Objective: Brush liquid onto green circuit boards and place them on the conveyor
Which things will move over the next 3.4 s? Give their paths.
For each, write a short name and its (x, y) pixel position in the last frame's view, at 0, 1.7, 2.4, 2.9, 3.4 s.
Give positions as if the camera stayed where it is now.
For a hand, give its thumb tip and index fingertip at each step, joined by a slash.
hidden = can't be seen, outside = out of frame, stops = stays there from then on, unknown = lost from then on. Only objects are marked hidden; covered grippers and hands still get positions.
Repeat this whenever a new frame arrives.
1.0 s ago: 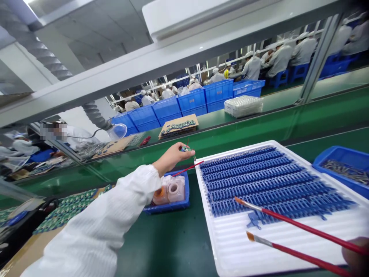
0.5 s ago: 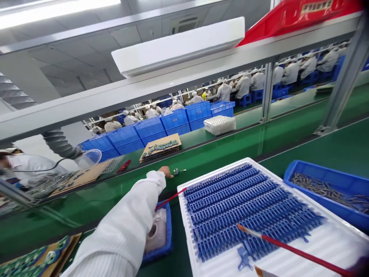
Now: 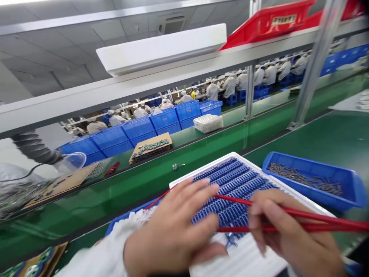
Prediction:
pair of red-handled brushes: (277, 218) hidden hidden (138, 194) (169, 188)
handful of small metal springs: hidden (309, 166) (312, 159) (228, 177) (189, 200)
right hand: (262, 199)/(255, 219) (303, 159)/(302, 163) (292, 146)/(288, 150) (224, 172)/(217, 173) (182, 202)/(199, 204)

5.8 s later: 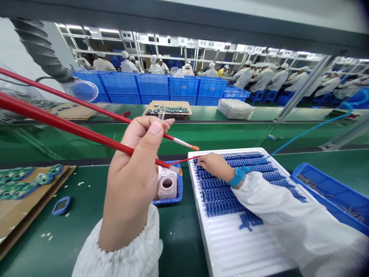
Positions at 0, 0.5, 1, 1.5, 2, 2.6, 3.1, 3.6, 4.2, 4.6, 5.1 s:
pair of red-handled brushes: (118, 132) (124, 132) (142, 132) (184, 139) (178, 134) (148, 126) (151, 127) (199, 144) (211, 147) (210, 148) (203, 142)
handful of small metal springs: (161, 116) (165, 116) (180, 122) (201, 146) (206, 148) hidden hidden (223, 163) (227, 152) (228, 157) (220, 152)
left hand: (156, 121)/(167, 131) (159, 122)/(168, 132) (173, 126)/(178, 136) (199, 144)/(195, 157) (193, 141)/(193, 151) (178, 129)/(185, 138) (183, 129)/(186, 139) (210, 150)/(209, 157) (222, 154)/(220, 164) (221, 153)/(219, 162) (214, 147)/(213, 156)
right hand: (198, 164)/(201, 163) (198, 164)/(200, 163) (197, 164)/(200, 163) (205, 147)/(203, 145) (207, 149)/(206, 152) (201, 163)/(205, 162) (200, 164)/(203, 164) (216, 143)/(210, 157) (214, 154)/(217, 158) (222, 161)/(215, 159) (230, 150)/(222, 157)

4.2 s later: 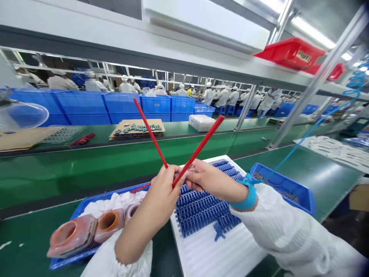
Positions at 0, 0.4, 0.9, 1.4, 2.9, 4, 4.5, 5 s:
pair of red-handled brushes: (175, 167) (174, 168) (166, 164) (137, 158) (157, 163) (159, 162) (120, 155) (123, 157)
handful of small metal springs: (190, 169) (191, 174) (182, 171) hidden hidden (173, 167) (149, 160) (151, 161)
left hand: (184, 172)/(185, 182) (183, 172)/(184, 180) (176, 167)/(176, 176) (153, 157)/(158, 165) (167, 164)/(169, 171) (169, 162)/(170, 167) (141, 154)/(147, 161) (142, 154)/(148, 162)
right hand: (180, 173)/(183, 176) (187, 178)/(180, 178) (188, 168)/(186, 175) (182, 174)/(180, 175) (182, 170)/(177, 168) (183, 165)/(182, 167) (181, 178)/(182, 179) (179, 182)/(182, 181)

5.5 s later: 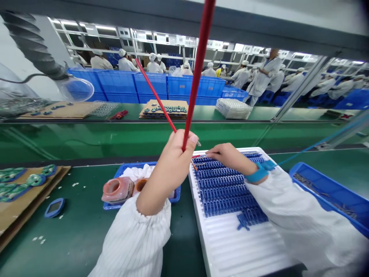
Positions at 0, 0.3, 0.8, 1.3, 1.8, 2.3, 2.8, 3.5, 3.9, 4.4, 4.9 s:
pair of red-handled brushes: (181, 132) (193, 138) (182, 133) (171, 128) (172, 128) (173, 130) (173, 130) (201, 142) (202, 142) (179, 130) (173, 128)
handful of small metal springs: (198, 143) (208, 152) hidden hidden hidden hidden hidden (217, 157) (215, 159) hidden hidden
left hand: (194, 136)/(195, 143) (205, 140)/(206, 147) (198, 137)/(202, 139) (190, 133)/(195, 137) (191, 134)/(195, 137) (192, 134)/(196, 138) (192, 134)/(196, 138) (210, 148)/(210, 155) (210, 148)/(210, 155) (196, 135)/(198, 142) (190, 133)/(192, 142)
right hand: (203, 155)/(208, 158) (209, 151)/(206, 151) (210, 149)/(212, 152) (206, 163)/(209, 162) (204, 164)/(207, 163) (202, 161)/(208, 161) (203, 157)/(208, 157) (226, 167)/(209, 148) (218, 162)/(210, 149) (233, 230)/(231, 227) (228, 234)/(227, 237)

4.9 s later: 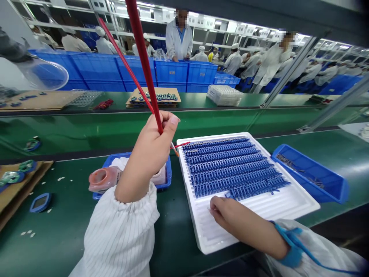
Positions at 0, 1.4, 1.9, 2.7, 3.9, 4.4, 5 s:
pair of red-handled brushes: (155, 112) (150, 111) (179, 122) (202, 136) (200, 138) (239, 158) outside
left hand: (174, 117)/(176, 126) (170, 115)/(172, 125) (190, 128)/(191, 135) (197, 142)/(204, 138) (221, 156)/(219, 165) (255, 207)/(248, 216) (164, 129)/(164, 126)
right hand: (216, 211)/(215, 213) (196, 149)/(200, 151) (210, 144)/(198, 135) (203, 146)/(200, 130) (222, 128)/(199, 135) (258, 188)/(219, 176) outside/(344, 105)

